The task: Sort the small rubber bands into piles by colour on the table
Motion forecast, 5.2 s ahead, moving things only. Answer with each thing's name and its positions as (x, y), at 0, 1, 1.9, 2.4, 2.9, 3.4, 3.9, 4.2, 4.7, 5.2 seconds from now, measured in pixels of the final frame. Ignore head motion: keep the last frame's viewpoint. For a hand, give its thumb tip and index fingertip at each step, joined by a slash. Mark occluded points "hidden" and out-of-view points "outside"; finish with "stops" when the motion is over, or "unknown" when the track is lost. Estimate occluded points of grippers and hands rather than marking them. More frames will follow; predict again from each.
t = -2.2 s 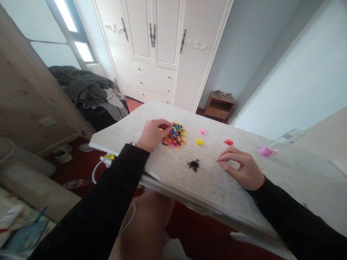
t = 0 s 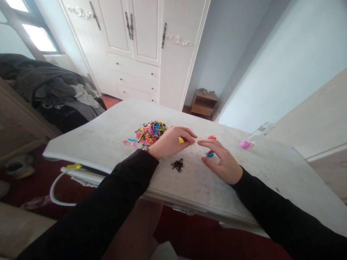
left hand: (193, 141)/(197, 145) (182, 136)/(188, 139) (192, 143)/(193, 144) (193, 145)/(193, 146) (192, 144)/(194, 145) (192, 143)/(193, 145) (192, 141)/(192, 143) (191, 144)/(192, 145) (192, 146)/(194, 148) (192, 145)/(194, 147)

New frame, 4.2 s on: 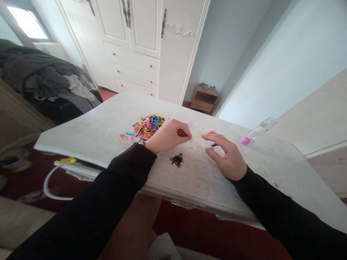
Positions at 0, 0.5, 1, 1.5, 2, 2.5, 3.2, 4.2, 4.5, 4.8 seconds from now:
yellow rubber band: (197, 135) (195, 135) (195, 135) (194, 137) (186, 135) hidden hidden hidden hidden hidden
red rubber band: hidden hidden hidden hidden hidden hidden (194, 142) (215, 132) (214, 133) hidden
pink rubber band: hidden hidden hidden hidden hidden hidden (192, 139) (187, 126) (187, 126) (184, 125)
left hand: (191, 138)/(192, 140) (192, 140)/(194, 143) (192, 139)/(194, 142) (191, 140)/(194, 142) (184, 136)/(186, 136) (183, 137)/(185, 138) (194, 141)/(192, 140) (187, 127)/(187, 130) (186, 127)/(186, 131) (184, 125)/(182, 126)
right hand: (205, 148)/(200, 137) (201, 154)/(194, 138) (201, 153)/(195, 138) (200, 156)/(193, 139) (202, 154)/(196, 144) (202, 154)/(197, 146) (200, 157)/(193, 146) (217, 136)/(214, 134) (216, 136)/(214, 136) (216, 136)/(214, 137)

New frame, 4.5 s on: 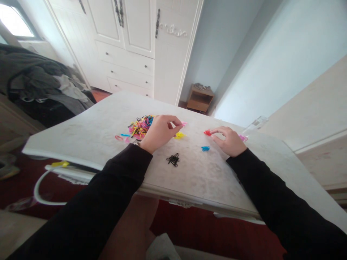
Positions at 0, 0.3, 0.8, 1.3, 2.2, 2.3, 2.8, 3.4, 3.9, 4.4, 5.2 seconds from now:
left hand: (182, 127)/(182, 130) (180, 125)/(178, 127) (177, 124)/(176, 124) (182, 121)/(183, 121) (148, 135)/(151, 135) (147, 137)/(151, 137) (150, 140)/(150, 139) (145, 137)/(148, 137) (143, 138)/(146, 138) (144, 139)/(146, 139) (144, 140)/(146, 141)
right hand: (211, 135)/(209, 135) (211, 135)/(209, 136) (211, 134)/(209, 135) (211, 133)/(210, 135) (209, 136)/(207, 138) (208, 137)/(207, 138) (205, 139)/(204, 141) (204, 141)/(203, 144) (203, 142)/(202, 145) (202, 143)/(202, 147) (201, 145)/(201, 148)

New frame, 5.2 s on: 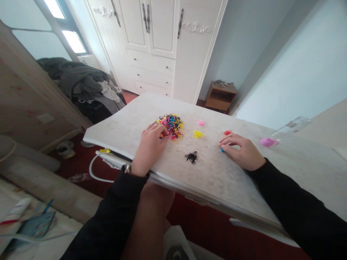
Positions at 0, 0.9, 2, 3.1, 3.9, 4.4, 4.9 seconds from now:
red rubber band: hidden hidden (197, 155) (200, 157) (198, 155) (198, 157) (214, 144)
left hand: (166, 136)/(167, 137) (163, 134)/(166, 135) (195, 159)/(198, 164) (190, 150)/(192, 148) (192, 158)/(199, 150) (192, 159)/(198, 148) (192, 157)/(197, 147)
right hand: (221, 145)/(221, 148) (220, 146)/(220, 149) (211, 185)/(197, 160) (210, 178)/(198, 160) (209, 178)/(197, 158) (209, 182)/(197, 163) (220, 155)/(213, 147)

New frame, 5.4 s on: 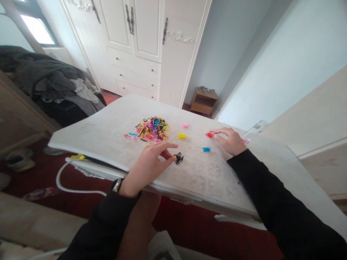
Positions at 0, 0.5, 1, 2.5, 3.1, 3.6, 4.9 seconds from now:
yellow rubber band: (175, 157) (175, 158) (177, 162) (185, 135) hidden hidden hidden
pink rubber band: hidden hidden (182, 150) (187, 126) (184, 122) (187, 125) hidden
left hand: (174, 157)/(179, 148) (174, 157)/(179, 148) (176, 161)/(182, 151) (183, 134)/(187, 129) (183, 122)/(184, 123) (187, 121)/(188, 124) (155, 132)/(161, 133)
right hand: (214, 135)/(212, 135) (213, 135)/(212, 137) (193, 172)/(183, 154) (200, 156)/(196, 150) (199, 156)/(196, 151) (199, 156)/(196, 154) (199, 157)/(196, 158)

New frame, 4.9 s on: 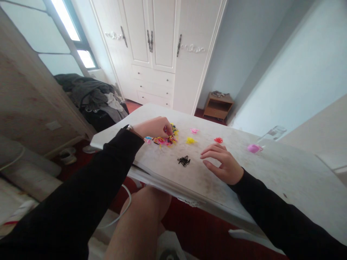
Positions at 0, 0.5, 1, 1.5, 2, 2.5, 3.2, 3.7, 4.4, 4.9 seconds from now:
red rubber band: hidden hidden hidden hidden hidden hidden (182, 136) (203, 140) (202, 142) (206, 143)
black rubber band: hidden hidden hidden hidden hidden hidden (180, 132) (204, 140) stops
left hand: (166, 136)/(171, 137) (166, 136)/(170, 139) (166, 130)/(167, 132) (168, 133)/(170, 135) (166, 130)/(168, 133) (160, 129)/(164, 131) (177, 131)/(184, 135) (201, 137)/(205, 142) (199, 138)/(202, 138) (199, 139)/(200, 137)
right hand: (204, 161)/(201, 161) (204, 161)/(202, 163) (204, 162)/(202, 165) (204, 162)/(201, 165) (203, 162)/(201, 166) (203, 163)/(201, 166) (204, 159)/(200, 158) (204, 157)/(199, 144) (206, 155)/(200, 147) (209, 150)/(205, 146)

